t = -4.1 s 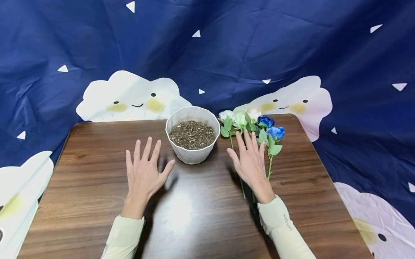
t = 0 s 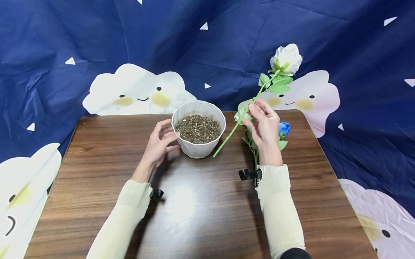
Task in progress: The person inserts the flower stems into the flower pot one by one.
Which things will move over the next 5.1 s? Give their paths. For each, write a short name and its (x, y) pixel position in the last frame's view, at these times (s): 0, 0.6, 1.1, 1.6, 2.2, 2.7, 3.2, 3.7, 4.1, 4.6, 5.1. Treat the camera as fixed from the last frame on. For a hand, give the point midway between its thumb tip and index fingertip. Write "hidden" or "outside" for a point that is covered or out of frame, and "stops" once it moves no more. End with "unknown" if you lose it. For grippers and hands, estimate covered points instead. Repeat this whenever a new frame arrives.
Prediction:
white rose: (261, 91) (265, 79) (245, 63) (221, 60) (209, 65) (201, 68) (199, 70) (200, 70) (202, 69) (197, 68) (197, 68)
right hand: (255, 102) (252, 91) (232, 84) (215, 87) (208, 92) (203, 95) (202, 98) (201, 99) (203, 93) (228, 90) (255, 112)

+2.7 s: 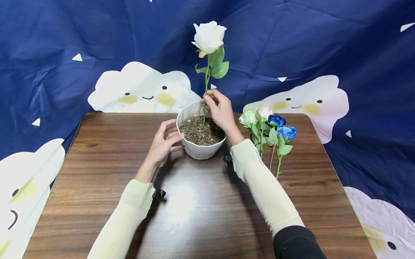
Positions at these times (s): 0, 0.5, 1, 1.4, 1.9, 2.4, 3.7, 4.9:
dark blue rose: (274, 135) (274, 135) (274, 135) (274, 135) (274, 135) (274, 135) (277, 137) (298, 119)
right hand: (209, 97) (208, 99) (207, 100) (209, 94) (235, 92) (262, 115) (277, 150) (281, 133)

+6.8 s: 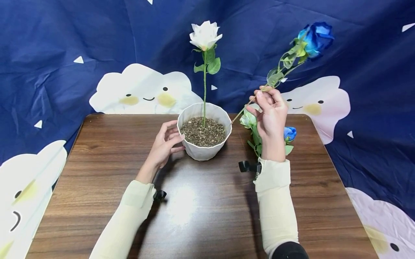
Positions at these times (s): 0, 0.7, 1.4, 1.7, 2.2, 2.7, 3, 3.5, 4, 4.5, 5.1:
dark blue rose: (283, 72) (242, 79) (215, 81) (214, 81) (208, 86) stops
light blue rose: (288, 145) (288, 145) (288, 145) (288, 145) (288, 145) (288, 145) (288, 145) (288, 145) (288, 145) (288, 145) (282, 155)
right hand: (263, 91) (232, 98) (216, 105) (216, 106) (217, 109) (216, 110) (216, 107) (249, 108) (285, 123) (297, 148) (282, 160)

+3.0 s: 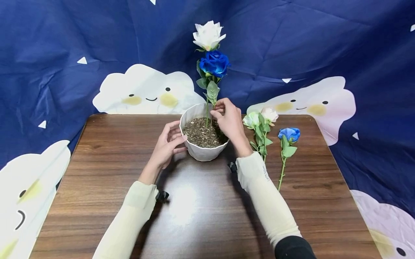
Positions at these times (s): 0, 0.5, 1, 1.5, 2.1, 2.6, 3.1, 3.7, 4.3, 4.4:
light blue rose: (285, 153) (285, 153) (285, 153) (285, 153) (288, 157) (288, 153) (298, 141) (298, 126) (290, 104) (289, 100)
right hand: (219, 108) (252, 108) (288, 124) (301, 149) (285, 162) (287, 159) (291, 143) (288, 127) (280, 110) (278, 106)

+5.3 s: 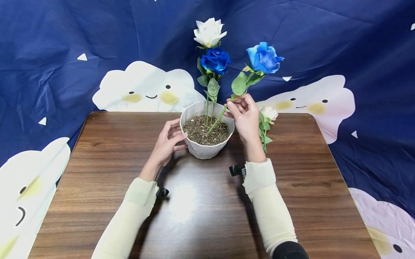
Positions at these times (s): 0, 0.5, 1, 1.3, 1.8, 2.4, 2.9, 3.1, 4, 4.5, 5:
light blue rose: (243, 85) (219, 88) (204, 91) (196, 90) (199, 92) (195, 96) (197, 95) (191, 92) stops
right hand: (234, 100) (216, 104) (205, 108) (201, 109) (205, 111) (203, 114) (203, 114) (207, 109) (265, 119) (280, 133) (274, 137)

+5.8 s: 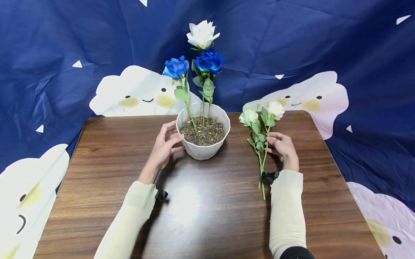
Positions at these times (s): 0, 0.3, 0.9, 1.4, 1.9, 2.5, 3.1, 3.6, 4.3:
pale pink rose: (268, 132) (278, 126) (291, 109) (294, 92) (292, 79) (262, 70) (235, 73) (229, 71) (215, 77)
right hand: (272, 136) (279, 131) (289, 116) (288, 103) (281, 90) (254, 87) (233, 92) (228, 93) (219, 99)

